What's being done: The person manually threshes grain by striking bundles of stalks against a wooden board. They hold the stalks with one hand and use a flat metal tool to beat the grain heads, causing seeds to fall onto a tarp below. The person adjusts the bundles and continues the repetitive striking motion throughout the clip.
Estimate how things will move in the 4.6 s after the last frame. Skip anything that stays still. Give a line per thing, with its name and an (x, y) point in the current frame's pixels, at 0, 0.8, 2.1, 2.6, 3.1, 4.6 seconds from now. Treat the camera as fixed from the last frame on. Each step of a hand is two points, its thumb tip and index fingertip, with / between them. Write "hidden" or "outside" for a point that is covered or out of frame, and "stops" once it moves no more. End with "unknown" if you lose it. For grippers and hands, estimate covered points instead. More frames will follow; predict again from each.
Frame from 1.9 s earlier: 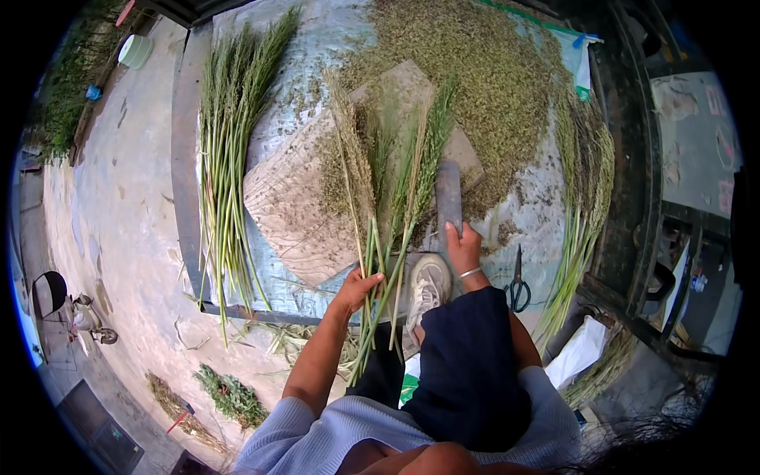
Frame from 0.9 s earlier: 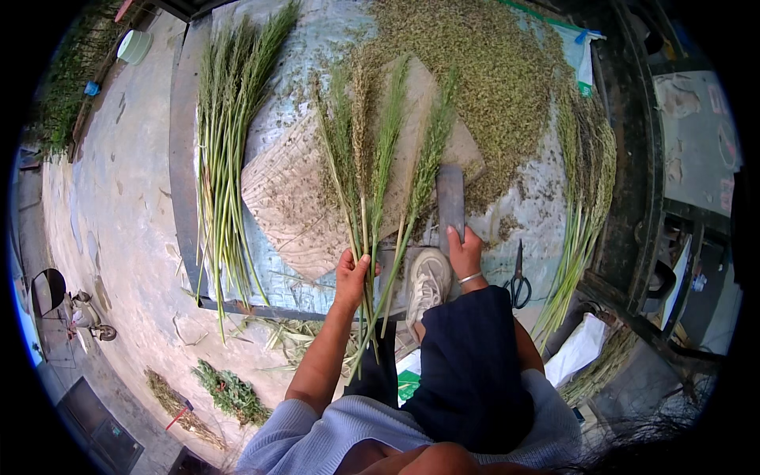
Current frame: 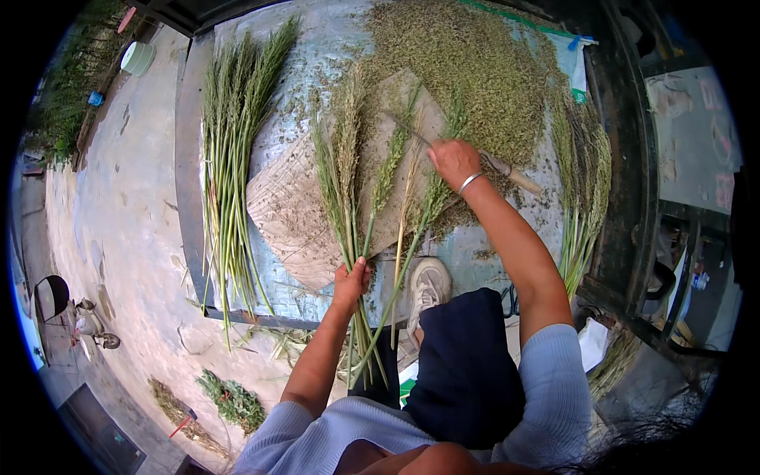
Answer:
metal cleaver with wooden handle: (457, 154) (436, 201) (442, 235) (425, 231) (429, 216) (492, 181)
small bundle of green sorghum stalks: (365, 214) (363, 214) (386, 215) (382, 220) (385, 211) (352, 235)
left hand: (363, 259)/(366, 271) (364, 253)/(364, 265) (389, 261)/(379, 275) (386, 267)/(374, 281) (382, 269)/(370, 274) (299, 287)/(296, 285)
right hand: (432, 154)/(440, 154) (421, 200)/(423, 199) (433, 236)/(444, 234) (418, 230)/(427, 226) (410, 215)/(422, 214) (475, 177)/(486, 180)

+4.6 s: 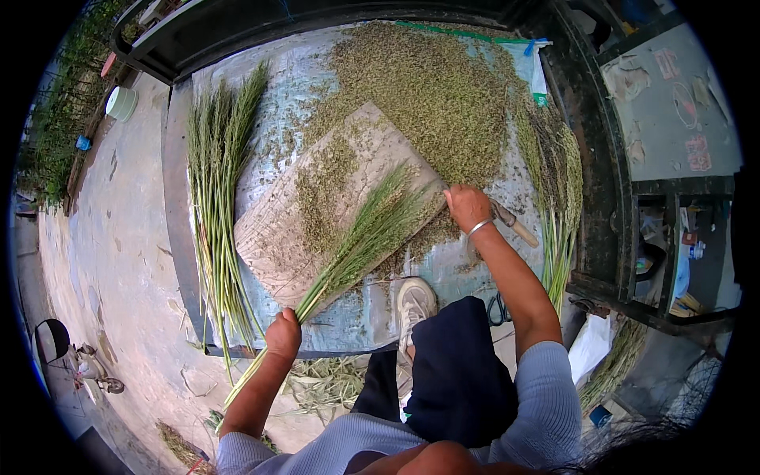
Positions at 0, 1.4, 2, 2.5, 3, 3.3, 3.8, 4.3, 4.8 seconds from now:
metal cleaver with wooden handle: (463, 198) (429, 185) (411, 216) (486, 216) (398, 285) (438, 229) (435, 232) (385, 209) (391, 224)
small bundle of green sorghum stalks: (338, 267) (337, 261) (274, 272) (435, 203) (256, 201) (226, 195) (220, 212) hidden hidden
left hand: (294, 320)/(291, 319) (325, 311)/(311, 309) (305, 328)/(293, 331) (421, 262)/(403, 257) (264, 256)/(247, 259) (239, 228)/(222, 232) (237, 242)/(214, 235) (264, 241)/(241, 229) (308, 230)/(283, 223)
right hand: (447, 197)/(457, 199) (420, 186)/(430, 187) (414, 234)/(421, 240) (481, 233)/(479, 235) (382, 291)/(392, 286) (435, 238)/(443, 240) (440, 250)/(445, 254) (390, 228)/(400, 229) (508, 244)/(523, 237)

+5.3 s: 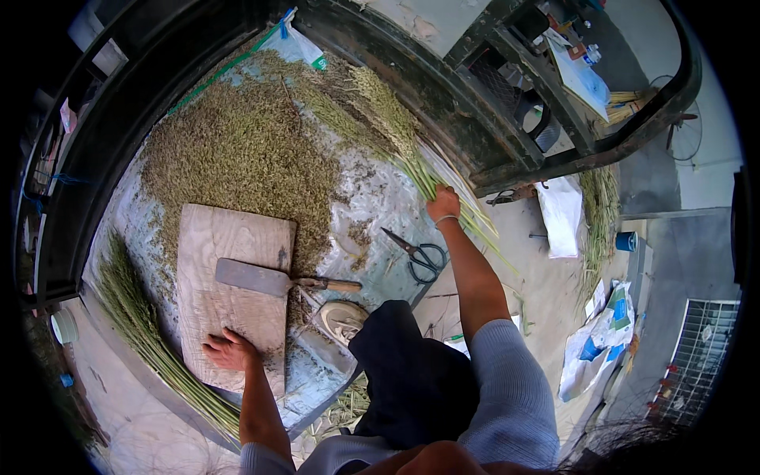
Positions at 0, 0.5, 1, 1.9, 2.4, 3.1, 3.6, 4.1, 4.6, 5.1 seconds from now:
bundle of sorghum stalks with heavy seed heads: (416, 160) (418, 158) (411, 159) (416, 154) (389, 156) (401, 134) (404, 139) (415, 104) (236, 251) (243, 282)
left hand: (223, 329)/(205, 338) (223, 329)/(206, 338) (224, 329)/(206, 337) (224, 329)/(207, 337) (224, 329)/(207, 337) (225, 329)/(207, 337) (225, 330)/(207, 338) (226, 329)/(208, 337) (238, 329)/(223, 325) (293, 283)/(294, 285)
right hand: (431, 200)/(438, 191) (430, 191)/(426, 198) (418, 194)/(415, 198) (430, 184)/(424, 194) (400, 191)/(416, 181) (423, 168)/(431, 159) (428, 174)/(434, 166) (433, 148)/(444, 145) (285, 279)/(294, 275) (337, 282)/(332, 274)

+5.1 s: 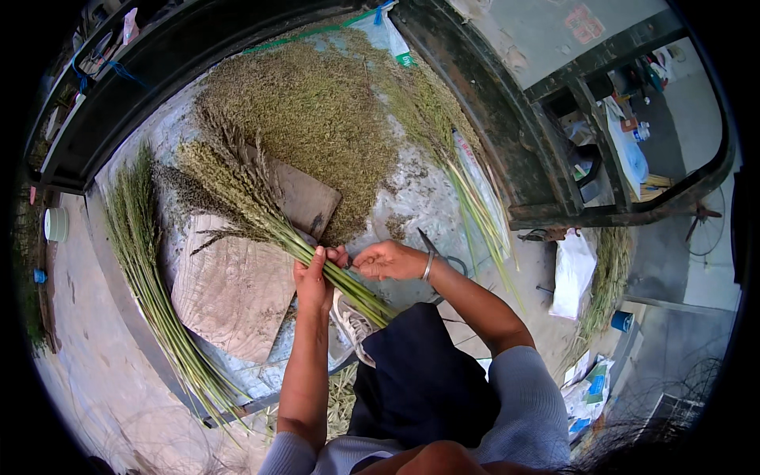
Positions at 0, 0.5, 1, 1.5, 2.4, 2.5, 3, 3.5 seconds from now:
metal cleaver with wooden handle: (285, 247) (285, 247) (285, 247) (285, 247) (315, 243) (311, 242) (287, 287) (282, 284)
bundle of sorghum stalks with heavy seed heads: (279, 228) (298, 229) (300, 223) (124, 231) (259, 281) (260, 281) (269, 267) (263, 273)
left hand: (326, 248)/(325, 251) (336, 242)/(343, 246) (339, 244)/(354, 245) (106, 209)/(130, 224) (271, 318)/(281, 321) (276, 318)/(281, 321) (285, 311)/(274, 321) (267, 315)/(260, 320)
right hand: (369, 262)/(364, 254) (471, 191)/(473, 187) (359, 262)/(360, 259) (381, 247)/(381, 241) (338, 258)/(339, 252) (342, 262)/(344, 256) (298, 292)/(301, 284) (292, 280)/(300, 271)

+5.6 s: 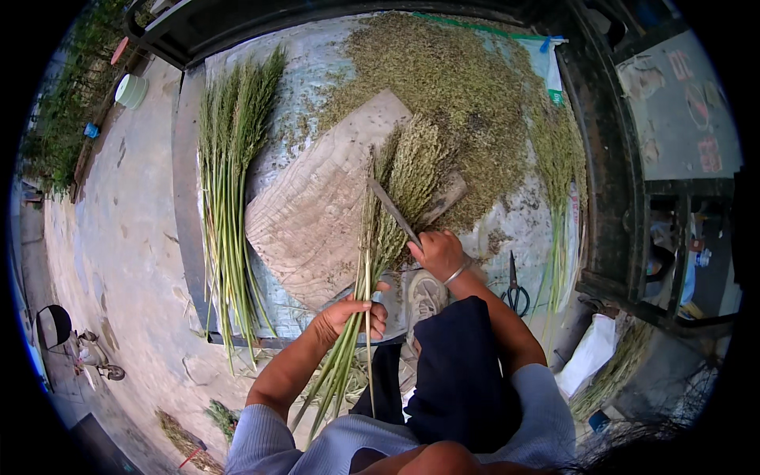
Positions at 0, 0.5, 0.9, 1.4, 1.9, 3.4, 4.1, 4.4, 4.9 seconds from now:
metal cleaver with wooden handle: (410, 233) (389, 243) (444, 163) (456, 154) (444, 157) (385, 240) (405, 218) (462, 166) (462, 211)
bundle of sorghum stalks with heavy seed heads: (380, 243) (364, 224) (365, 218) (364, 224) (367, 222) (366, 223) (363, 225) (363, 227) (401, 248)
left hand: (367, 304)/(384, 293) (351, 261)/(341, 275) (353, 249)/(346, 270) (351, 255)/(345, 279) (356, 260)/(351, 282) (341, 251)/(329, 253) (326, 252)/(324, 252) (340, 260)/(333, 255) (385, 290)/(408, 279)
right hand: (411, 244)/(424, 244) (383, 247)/(397, 244) (433, 170)/(446, 175) (445, 158)/(458, 161) (431, 163)/(443, 164) (383, 237)/(395, 234) (400, 222)/(415, 222) (460, 183)/(475, 188) (461, 235)/(463, 236)

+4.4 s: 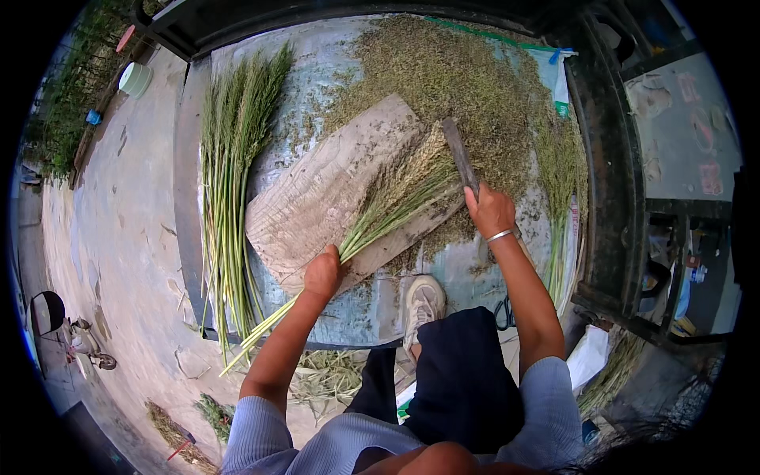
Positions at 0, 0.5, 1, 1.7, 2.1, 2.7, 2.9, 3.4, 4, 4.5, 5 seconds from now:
metal cleaver with wooden handle: (468, 176) (466, 221) (393, 257) (424, 199) (389, 241) (401, 233) (468, 173) (470, 186) (464, 178) (475, 180) (483, 193)
bundle of sorghum stalks with heavy seed heads: (366, 232) (404, 255) (380, 220) (376, 222) (375, 222) (368, 233) (369, 231) (354, 241) (352, 236) stops
left hand: (341, 263)/(335, 258) (386, 296)/(409, 286) (358, 260)/(349, 272) (354, 263)/(349, 277) (353, 262)/(346, 273) (347, 268)/(338, 276) (347, 269)/(336, 276) (336, 273)/(320, 277) (330, 270)/(312, 270) (325, 268)/(310, 266) (313, 267)/(302, 262)
right hand: (466, 193)/(480, 199) (464, 244)/(466, 246) (397, 264)/(411, 264) (419, 203)/(432, 205) (395, 231)/(409, 231) (404, 230)/(416, 229) (455, 181)/(467, 184) (456, 192)/(469, 194) (450, 190)/(463, 194) (463, 191)/(477, 195) (478, 197)/(490, 201)

